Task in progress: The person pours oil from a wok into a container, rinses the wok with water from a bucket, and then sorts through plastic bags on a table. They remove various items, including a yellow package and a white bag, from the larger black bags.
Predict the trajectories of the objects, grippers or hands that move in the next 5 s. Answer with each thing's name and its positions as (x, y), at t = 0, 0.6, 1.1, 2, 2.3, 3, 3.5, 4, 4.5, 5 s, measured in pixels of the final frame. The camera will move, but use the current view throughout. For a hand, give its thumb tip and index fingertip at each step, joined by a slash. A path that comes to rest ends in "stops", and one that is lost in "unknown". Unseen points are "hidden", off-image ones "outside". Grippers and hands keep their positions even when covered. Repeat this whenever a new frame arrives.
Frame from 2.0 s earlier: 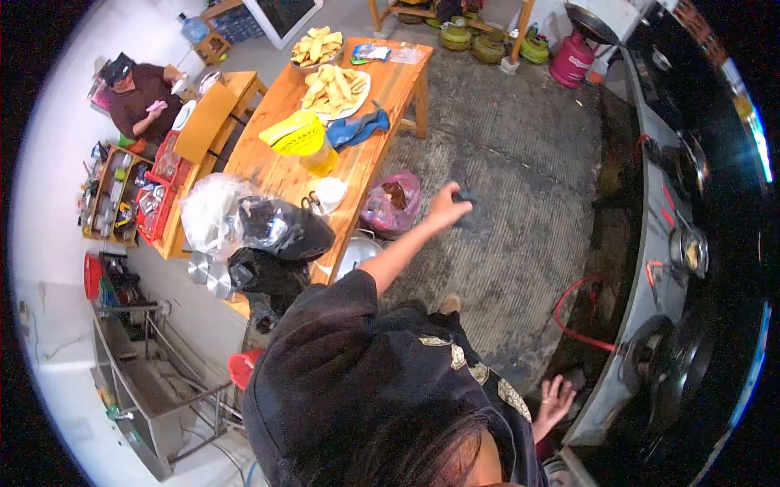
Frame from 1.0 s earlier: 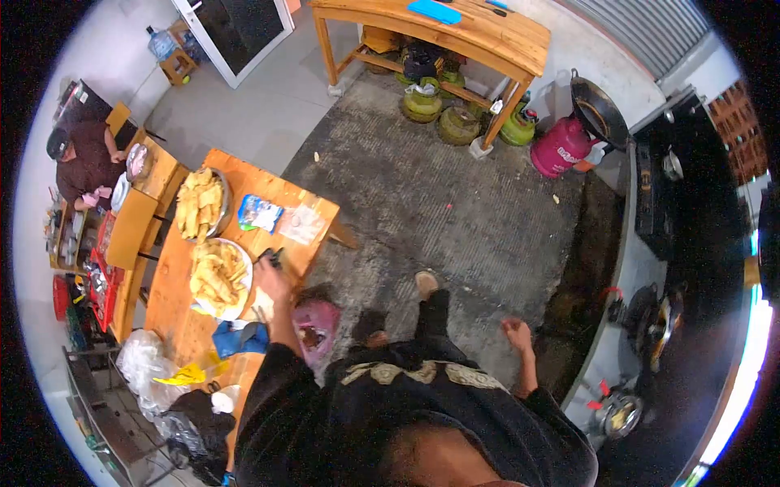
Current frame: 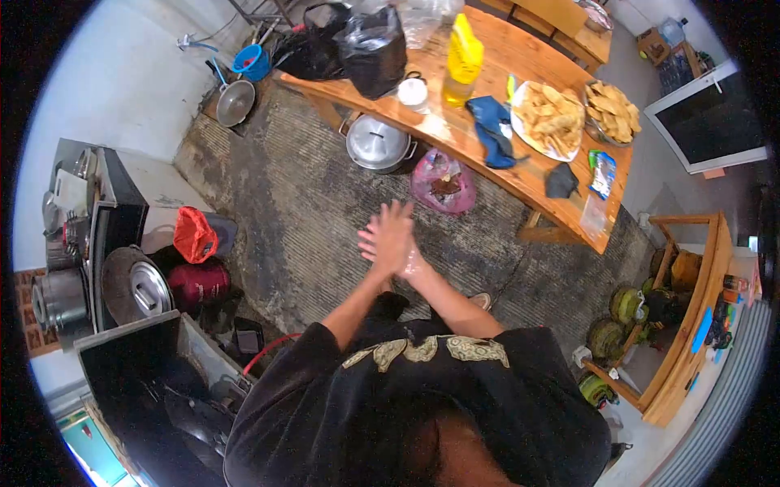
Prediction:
left hand: (402, 221)/(398, 210) (214, 183)/(224, 179) (185, 119)/(194, 119) (192, 77)/(195, 75) (215, 71)/(218, 70) (222, 57)/(226, 52) (220, 70)/(224, 69) (223, 99)/(225, 97) (239, 79)/(242, 78) (242, 86)/(243, 84)
right hand: (398, 221)/(375, 222) (198, 182)/(209, 179) (174, 109)/(184, 114) (222, 48)/(221, 52) (223, 52)/(222, 55) (219, 59)/(222, 58) (237, 59)/(240, 57) (248, 66)/(250, 66) (240, 56)/(240, 55) (237, 64)/(237, 63)

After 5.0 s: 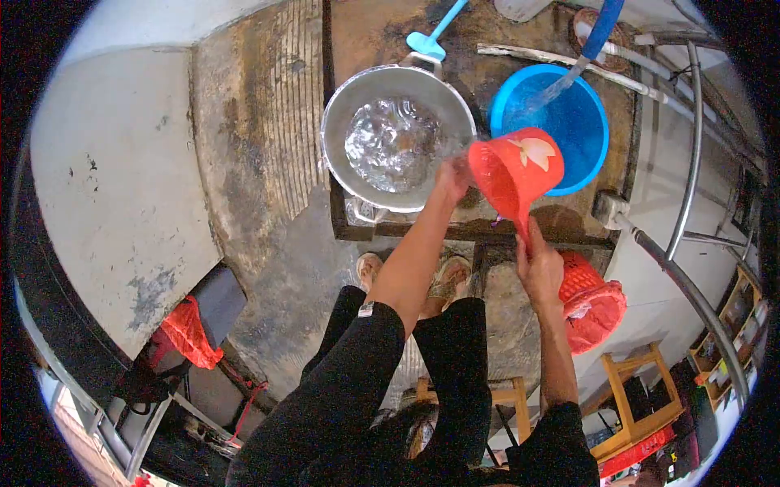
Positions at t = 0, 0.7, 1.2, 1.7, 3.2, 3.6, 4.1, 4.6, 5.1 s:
red plastic water dipper: (516, 168) (470, 112) (536, 131) (534, 143) (552, 146) stops
left hand: (458, 151)/(467, 152) (389, 104)/(405, 100) (416, 162)/(418, 162) (454, 132)/(465, 129) (471, 385)/(468, 368) outside outside outside outside
right hand: (520, 240)/(530, 218) (479, 197)/(482, 170) (528, 159)/(531, 152) (552, 208)/(555, 184) (410, 338)/(426, 307) (402, 471)/(414, 448) outside outside outside

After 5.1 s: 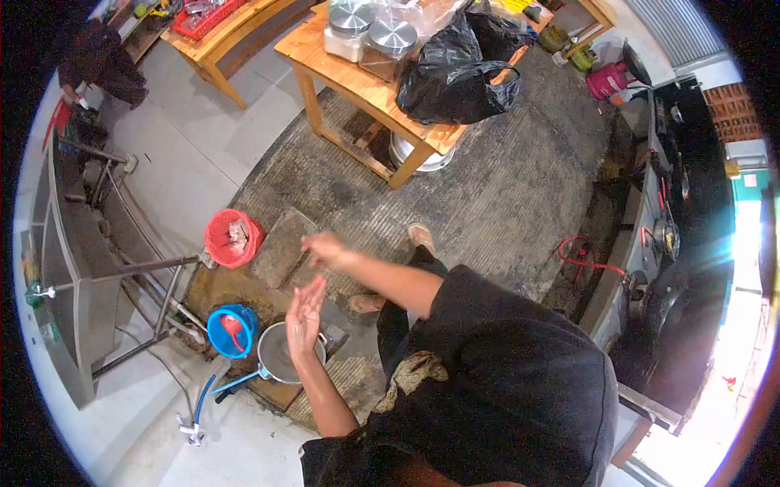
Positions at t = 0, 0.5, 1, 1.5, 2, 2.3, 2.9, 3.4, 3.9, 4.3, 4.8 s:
blue and white seasoning packet: hidden hidden hidden hidden hidden outside outside outside outside (550, 3) (535, 17)
left hand: (290, 295)/(301, 282) (393, 329)/(382, 329) (439, 236)/(439, 246) (425, 216)/(424, 229) (481, 230)/(471, 233) (510, 196)/(507, 188) (521, 126)/(511, 130) (570, 42)/(566, 42) (553, 3)/(546, 2) (555, 1)/outside (541, 11)/(537, 13)
right hand: (300, 244)/(303, 252) (515, 243)/(518, 237) (500, 228)/(502, 229) (520, 199)/(523, 202) (561, 184)/(562, 189) (561, 168)/(562, 173) (564, 69)/(565, 72) outside outside outside outside

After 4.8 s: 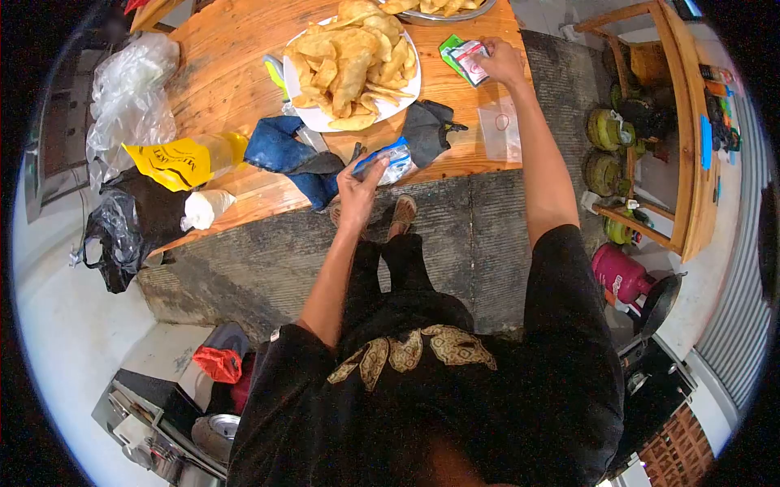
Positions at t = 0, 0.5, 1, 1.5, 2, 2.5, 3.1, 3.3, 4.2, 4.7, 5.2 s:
blue and white seasoning packet: (385, 162) (380, 155) (372, 143) (382, 138) (385, 150) (384, 155) (390, 165) (389, 165) (398, 157) (398, 151) (397, 148)
green and white seasoning sachet: (467, 58) (463, 64) (382, 176) (377, 156) (385, 163) (383, 166) (386, 169) (386, 169) (395, 162) (394, 157) (387, 153)
left hand: (387, 161)/(385, 157) (379, 167)/(369, 150) (354, 165)/(359, 144) (372, 152)/(364, 140) (370, 148)/(373, 138) (377, 154)/(375, 143) (371, 166)/(369, 157) (375, 169)/(369, 153) (381, 172)/(388, 160) (393, 170)/(385, 149) (386, 164)/(382, 147)
right hand: (473, 55)/(483, 43) (462, 55)/(471, 50) (391, 167)/(389, 157) (387, 143)/(404, 119) (405, 145)/(387, 137) (407, 159)/(391, 153) (406, 162)/(397, 154) (410, 172)/(401, 162) (498, 127)/(503, 123) (491, 40)/(480, 33) (388, 155)/(392, 135)

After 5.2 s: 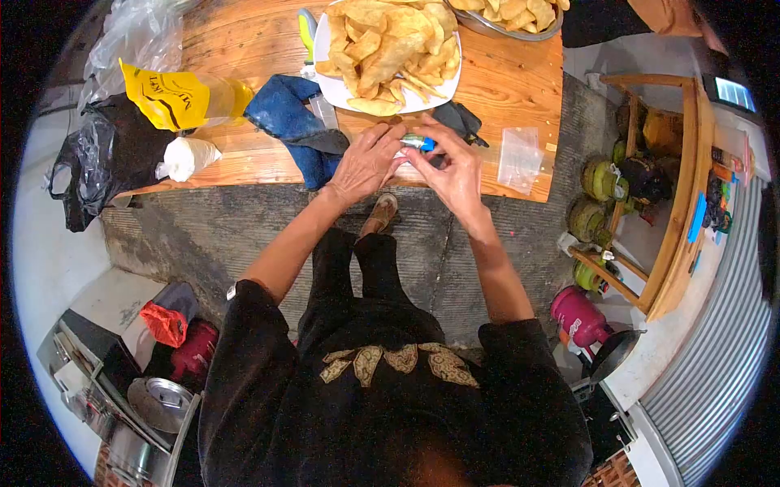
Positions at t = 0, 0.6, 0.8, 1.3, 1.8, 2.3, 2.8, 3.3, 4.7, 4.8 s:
blue and white seasoning packet: (416, 147) (404, 163) (404, 165) (360, 202) (204, 220) (143, 249) (144, 259) (106, 206) (125, 214) (108, 213)
green and white seasoning sachet: (408, 150) (402, 164) (400, 166) (352, 206) (185, 223) (133, 258) (138, 262) hidden hidden hidden
left hand: (399, 161)/(401, 141) (402, 171)/(401, 123) (399, 176)/(407, 124) (352, 228)/(343, 148) (196, 236)/(192, 212) (143, 274)/(126, 221) (148, 279)/(128, 217) unknown
right hand: (410, 152)/(421, 132) (408, 173)/(406, 144) (407, 176)/(404, 147) (345, 236)/(346, 171) (257, 226)/(274, 248) (140, 228)/(151, 188) (142, 273)/(129, 250) (98, 230)/(111, 171) (112, 220)/(142, 189) (96, 218)/(124, 192)

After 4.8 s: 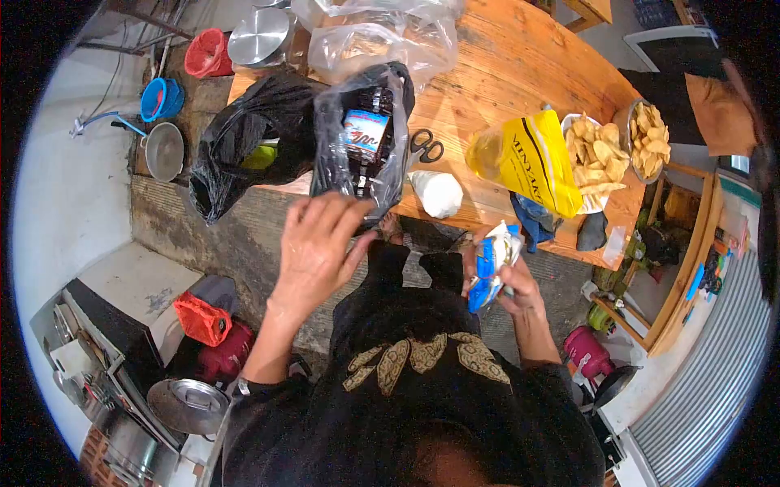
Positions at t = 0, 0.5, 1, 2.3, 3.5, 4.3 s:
blue and white seasoning packet: (494, 264) (415, 147) (300, 160) (249, 124) (172, 151) hidden
small white bag of powder: (439, 194) (439, 194) (439, 194) hidden (464, 213) (186, 152)
black plastic bag with green utensils: (250, 140) (250, 140) (250, 140) (215, 140) (210, 162) (211, 143)
left hand: (363, 234)/(370, 202) (357, 227)/(341, 208) (376, 246)/(381, 228) (155, 182)/(154, 136) (154, 208)/(158, 159) (148, 187)/(149, 131)
right hand: (505, 273)/(478, 237) (391, 181)/(369, 104) (254, 214)/(225, 141) (243, 123)/(252, 114) (447, 207)/(472, 202) (189, 188)/(197, 143)

